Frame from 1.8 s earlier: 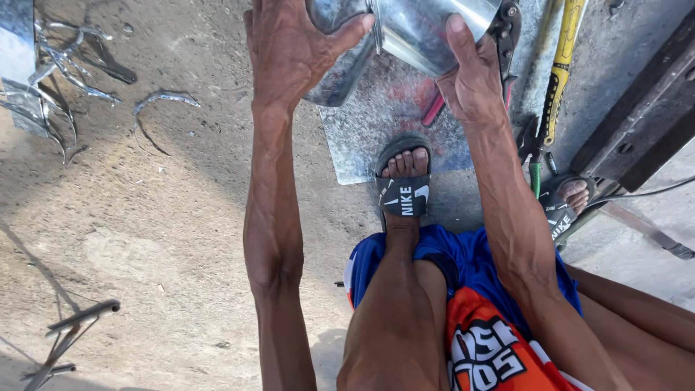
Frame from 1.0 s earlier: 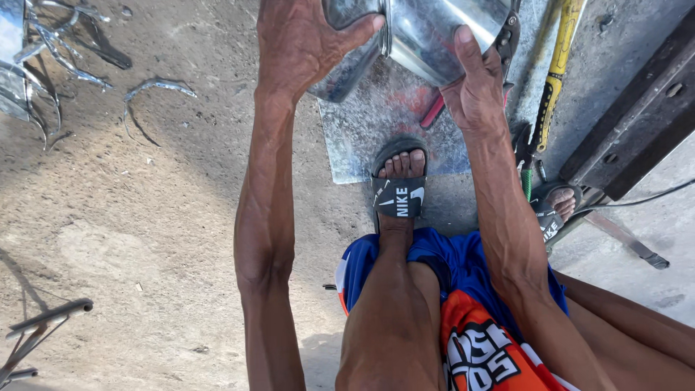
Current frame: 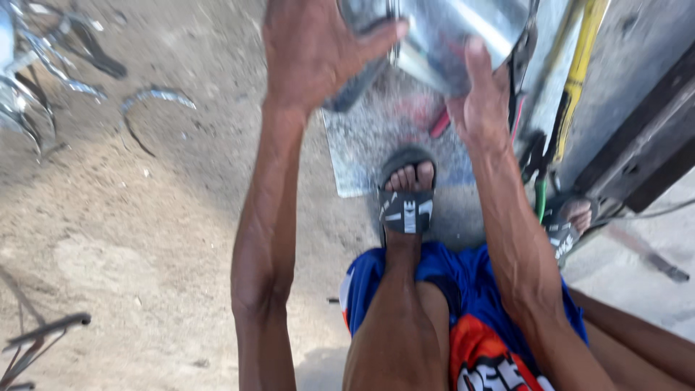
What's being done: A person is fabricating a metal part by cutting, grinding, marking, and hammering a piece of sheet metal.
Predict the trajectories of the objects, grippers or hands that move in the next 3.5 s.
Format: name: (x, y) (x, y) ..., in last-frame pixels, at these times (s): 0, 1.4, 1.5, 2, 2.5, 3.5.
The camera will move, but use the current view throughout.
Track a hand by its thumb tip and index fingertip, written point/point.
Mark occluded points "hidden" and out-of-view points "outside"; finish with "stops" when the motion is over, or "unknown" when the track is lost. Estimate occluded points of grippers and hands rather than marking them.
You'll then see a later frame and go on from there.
angle-cut sheet metal tube: (462, 38) (463, 10) outside outside outside (462, 14)
right hand: (479, 46)/(478, 8) (478, 63)/(480, 40) (476, 54)/(481, 24) (472, 29)/(475, 16) (473, 32)/(481, 12) (477, 54)/(489, 30)

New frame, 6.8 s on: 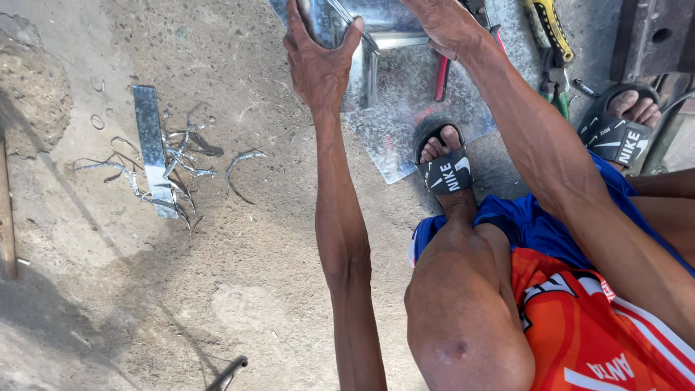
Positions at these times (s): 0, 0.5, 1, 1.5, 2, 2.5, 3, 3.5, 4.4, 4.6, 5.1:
angle-cut sheet metal tube: (342, 49) (338, 42) (329, 36) (316, 42) (328, 94) (451, 106) (618, 87) outside outside outside outside
angle-cut sheet metal tube: (391, 16) (379, 12) outside outside outside outside stops
left hand: (361, 29)/(287, 8) (360, 29)/(285, 3) (361, 35)/(279, 4) (356, 57)/(278, 13) (353, 124)/(290, 85) (407, 152)/(427, 62) (599, 130)/(597, 29) outside/(670, 10) outside outside outside
right hand: (400, 2)/outside outside outside outside outside/(372, 7) (451, 31)/(429, 5) outside outside outside outside (579, 112)/(573, 100)

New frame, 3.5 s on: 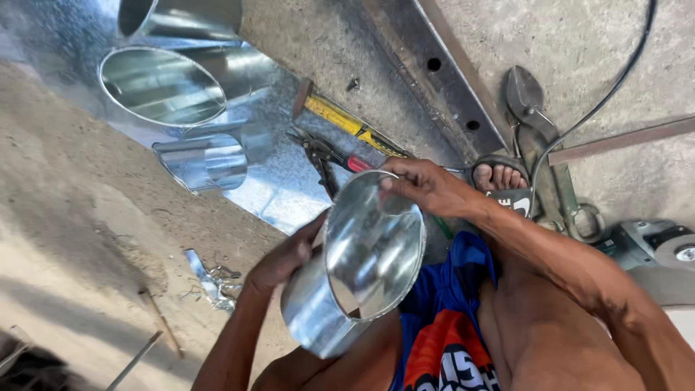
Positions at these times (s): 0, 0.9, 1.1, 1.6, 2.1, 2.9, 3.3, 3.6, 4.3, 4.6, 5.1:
angle-cut sheet metal tube: (356, 263) (368, 129) (351, 126) (308, 149) (354, 130) (229, 130) (283, 163) (296, 168) (386, 86) stops
yellow-handled hammer: (342, 119) (342, 119) (342, 119) (342, 119) (342, 119) (342, 119) (326, 111) (394, 88) (526, 130) (513, 119) (498, 111)
left hand: (311, 249)/(342, 204) (294, 163)/(315, 167) (279, 135)/(291, 140) (237, 172)/(246, 163) (285, 145)/(294, 156) (188, 186)/(176, 171) (226, 210)/(220, 205) (238, 212)/(226, 199) (348, 103)/(334, 108) (357, 106)/(329, 103) (342, 108)/(315, 96)
right hand: (381, 193)/(371, 193) (443, 129)/(440, 134) (489, 152)/(473, 152) (428, 203)/(423, 192) (494, 158)/(481, 155) (448, 207)/(442, 201) (349, 144)/(348, 117) (413, 121)/(408, 110) (527, 161)/(527, 153) (527, 140)/(527, 105) (522, 130)/(515, 95)

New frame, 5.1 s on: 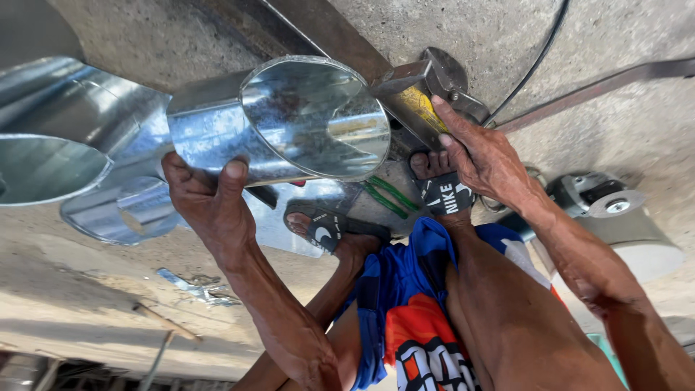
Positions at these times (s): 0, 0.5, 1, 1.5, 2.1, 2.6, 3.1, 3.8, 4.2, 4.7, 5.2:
angle-cut sheet metal tube: (279, 122) (281, 116) (283, 118) (290, 114) (295, 110) (292, 112) (300, 109) (302, 110) (306, 110) stops
yellow-handled hammer: (424, 109) (477, 95) (449, 73) (527, 66) (471, 66) (485, 79) (457, 64) (493, 47) (509, 78) (446, 49) (467, 64)
left hand: (235, 174)/(199, 163) (237, 160)/(187, 144) (233, 167)/(184, 151) (237, 156)/(195, 158) (236, 145)/(191, 158) (226, 141)/(195, 136) (237, 134)/(200, 136) (235, 126)/(202, 129) (238, 126)/(208, 119) (242, 112)/(212, 111) (237, 113)/(211, 106)
right hand: (448, 145)/(434, 107) (482, 158)/(483, 113) (457, 135)/(445, 101) (498, 139)/(519, 102) (468, 137)/(471, 97) (462, 145)/(455, 114) (454, 131)/(459, 90) (481, 123)/(487, 83) (478, 137)/(499, 109) (450, 115)/(451, 74) (454, 129)/(449, 92)

